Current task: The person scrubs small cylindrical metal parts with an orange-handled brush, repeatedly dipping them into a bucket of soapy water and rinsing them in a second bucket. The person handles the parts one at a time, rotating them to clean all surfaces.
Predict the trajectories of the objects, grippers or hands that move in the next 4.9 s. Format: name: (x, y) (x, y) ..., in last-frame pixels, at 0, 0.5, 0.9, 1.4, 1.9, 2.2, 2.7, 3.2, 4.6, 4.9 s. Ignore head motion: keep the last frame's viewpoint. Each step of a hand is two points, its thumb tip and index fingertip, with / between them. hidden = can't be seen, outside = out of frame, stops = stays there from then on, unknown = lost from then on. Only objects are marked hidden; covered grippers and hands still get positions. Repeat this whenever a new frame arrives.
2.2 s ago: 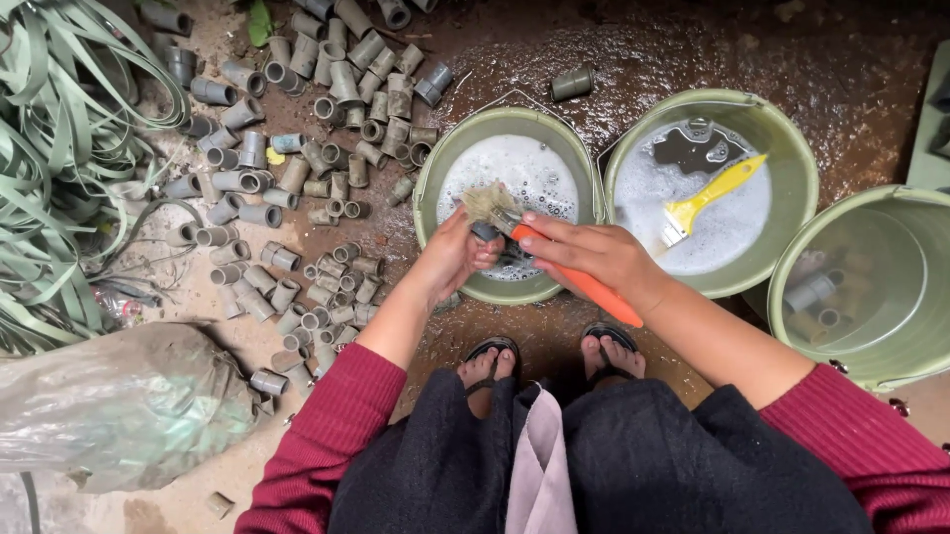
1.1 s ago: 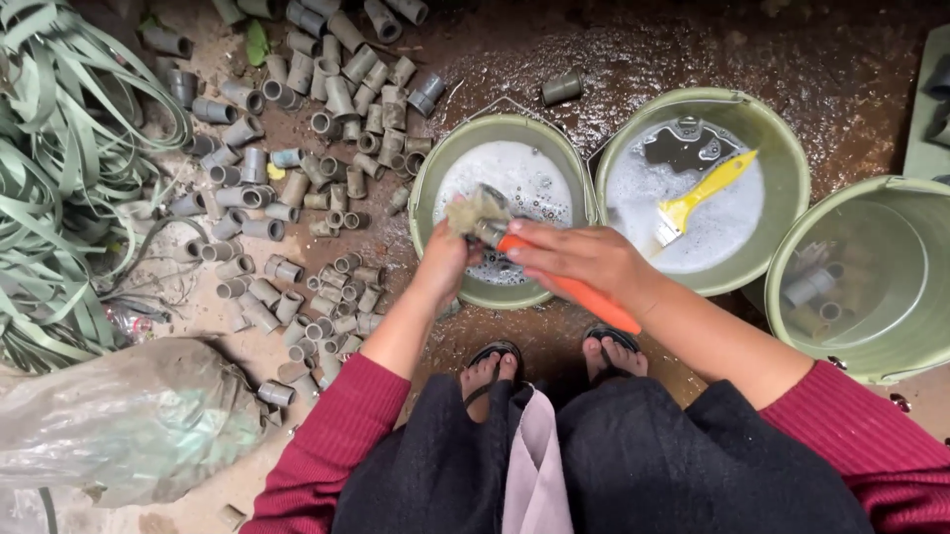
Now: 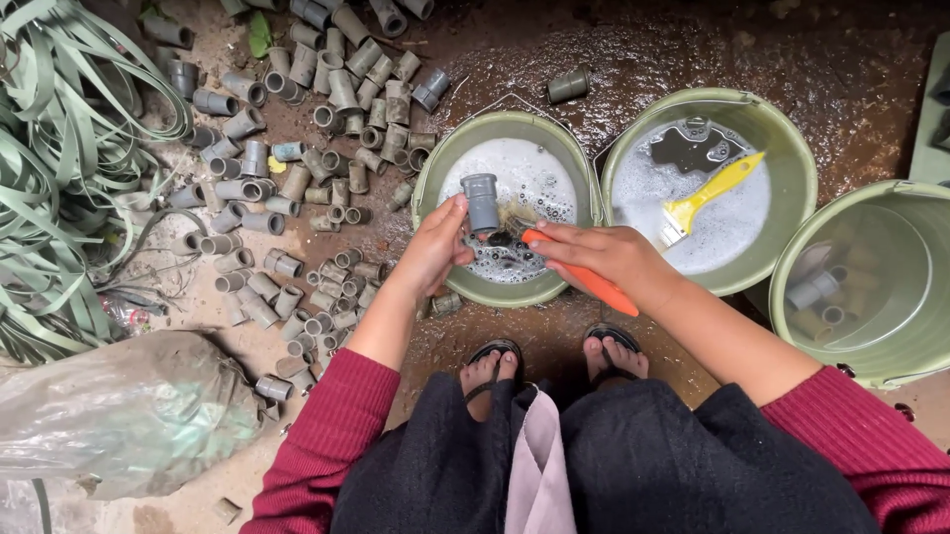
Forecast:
orange-handled brush: (567, 266) (571, 251) (588, 231) (548, 269) (588, 214) (580, 242) (567, 257) (610, 208) (578, 261) (619, 202)
blue-gray pipe fitting: (481, 203) (486, 213) (484, 225) (475, 241) (491, 215) (480, 219) (489, 219) (491, 203) (500, 213) (500, 195)
left hand: (462, 199)/(482, 192) (486, 238)/(480, 194) (484, 241)/(478, 200) (471, 213)/(476, 250) (498, 235)/(489, 204) (481, 228)/(484, 200) (470, 207)/(488, 214) (479, 215)/(480, 194) (489, 204)/(506, 195) (494, 215)/(489, 178)
right hand: (553, 259)/(532, 246) (561, 262)/(544, 253) (575, 245)/(558, 223) (547, 287)/(520, 283) (575, 214)/(563, 193) (547, 258)/(527, 244) (547, 267)/(529, 254) (598, 209)/(597, 184) (571, 266)/(545, 259) (613, 194)/(609, 180)

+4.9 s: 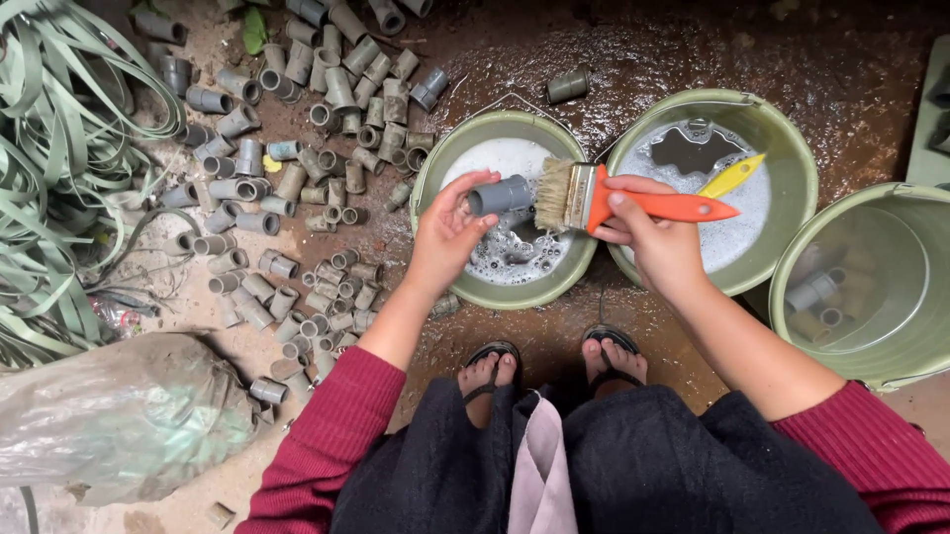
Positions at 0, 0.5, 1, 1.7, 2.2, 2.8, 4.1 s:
orange-handled brush: (620, 203) (567, 252) (601, 222) (596, 245) (586, 251) (585, 235) (592, 225)
blue-gray pipe fitting: (500, 196) (480, 209) (480, 211) (481, 213) (492, 234) (495, 218) (518, 225)
left hand: (494, 216)/(488, 178) (471, 208)/(463, 177) (477, 256)/(491, 225) (491, 232)/(493, 196) (502, 252)/(509, 216) (494, 234)/(507, 205) (500, 240)/(522, 210)
right hand: (614, 195)/(610, 180) (553, 263)/(545, 249) (584, 224)/(580, 204) (585, 254)/(567, 233) (573, 262)/(543, 249) (556, 247)/(553, 208) (591, 213)/(577, 207)

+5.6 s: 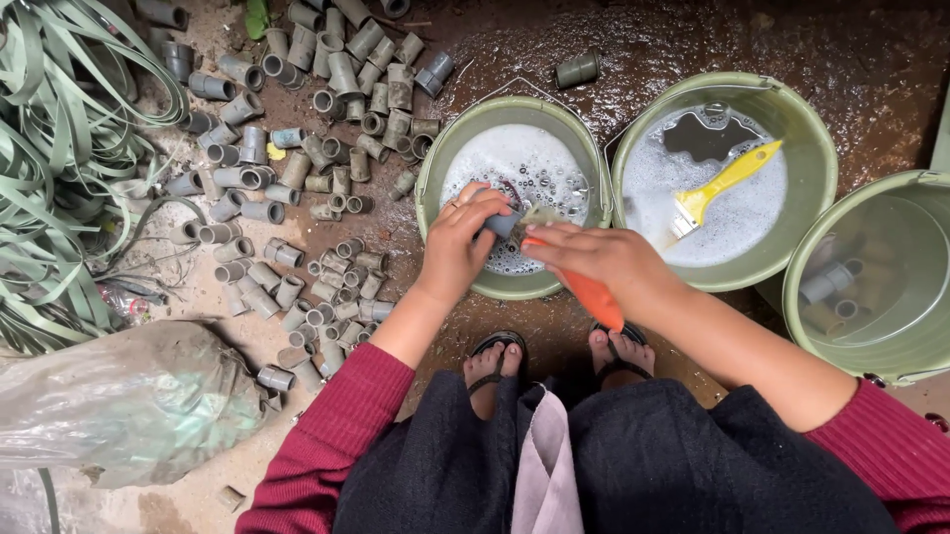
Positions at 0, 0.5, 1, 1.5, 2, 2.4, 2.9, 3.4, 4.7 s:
orange-handled brush: (567, 267) (568, 261) (570, 246) (553, 245) (612, 183) (616, 185) (579, 227) (573, 231) (567, 242)
blue-gray pipe fitting: (502, 224) (501, 227) (503, 224) (498, 225) (493, 213) (497, 199) (477, 187) (465, 182) hidden
left hand: (498, 222)/(509, 215) (493, 234)/(509, 213) (512, 251)/(518, 204) (477, 230)/(492, 216) (482, 212)/(497, 201) (505, 217)/(504, 182) (504, 212)/(496, 174) (450, 182)/(474, 169) (487, 248)/(496, 230)
right hand: (553, 269)/(523, 251) (548, 255)/(517, 243) (561, 267)/(537, 254) (556, 257)/(538, 241) (599, 183)/(605, 152) (606, 185)/(604, 160) (561, 237)/(553, 214) (567, 243)/(552, 224) (560, 256)/(552, 235)

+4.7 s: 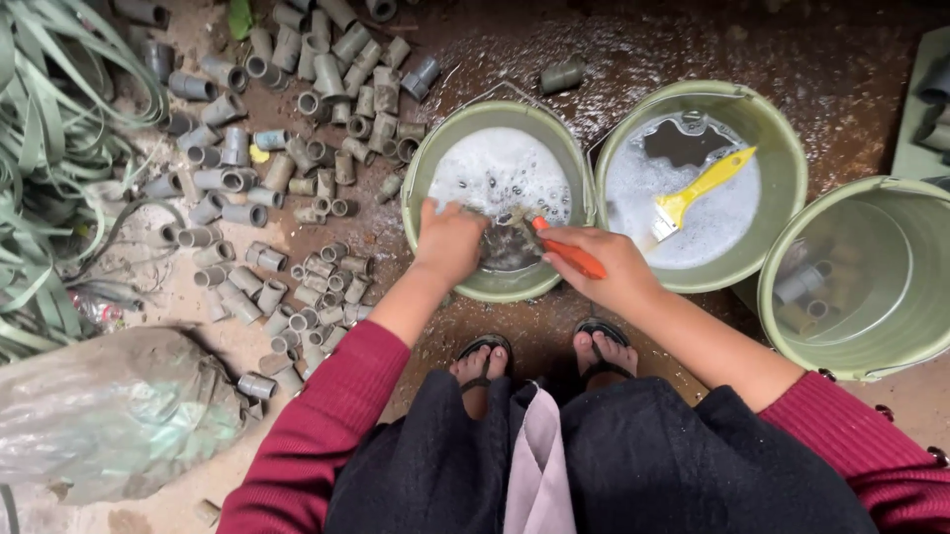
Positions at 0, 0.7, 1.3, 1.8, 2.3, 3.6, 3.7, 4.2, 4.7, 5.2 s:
orange-handled brush: (552, 243) (567, 243) (567, 245) (567, 244) (566, 243) (576, 233) (581, 217) (578, 234) (573, 228) (570, 235)
greenish-gray pipe fitting: hidden hidden hidden hidden hidden (493, 214) (495, 204) (492, 210) (490, 194) (484, 186)
left hand: (473, 251)/(482, 232) (488, 180)/(469, 149) (539, 195)/(545, 199) (486, 238)/(488, 221) (465, 200)/(466, 199) (499, 231)/(508, 199) (500, 221)/(505, 189) (497, 227)/(500, 196) (496, 210)/(490, 182) (484, 192)/(480, 182)
right hand: (546, 257)/(538, 236) (555, 254)/(549, 233) (554, 253)/(550, 232) (554, 253)/(552, 231) (555, 254)/(552, 232) (569, 255)/(551, 242) (569, 227)/(558, 208) (565, 243)/(545, 227) (561, 237)/(557, 209) (561, 249)/(554, 228)

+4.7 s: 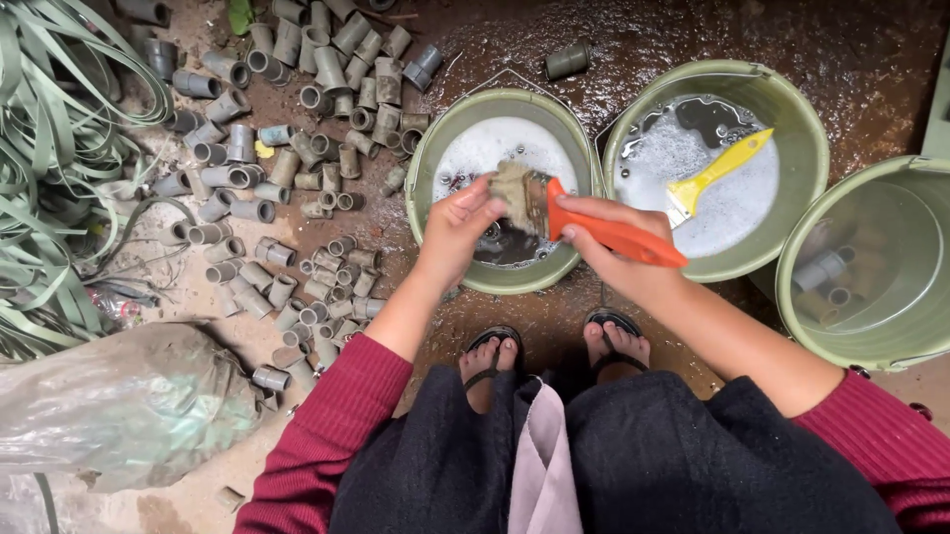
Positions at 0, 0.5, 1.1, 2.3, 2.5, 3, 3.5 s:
orange-handled brush: (579, 221) (575, 228) (591, 203) (594, 203) (572, 237) (565, 239) (573, 229)
greenish-gray pipe fitting: (494, 187) (487, 179) (499, 196) (508, 207) (495, 187) (489, 187) (482, 188)
left hand: (500, 203)/(494, 174) (488, 186)/(483, 175) (503, 198)/(506, 185) (504, 204)/(521, 195) (487, 184)/(505, 175) (475, 190)/(493, 175) (470, 188)/(499, 176)
right hand: (566, 231)/(562, 203) (566, 243)/(558, 222) (563, 213)/(560, 191) (577, 207)/(573, 181) (561, 244)/(553, 223) (555, 246)/(545, 228) (561, 240)/(552, 218)

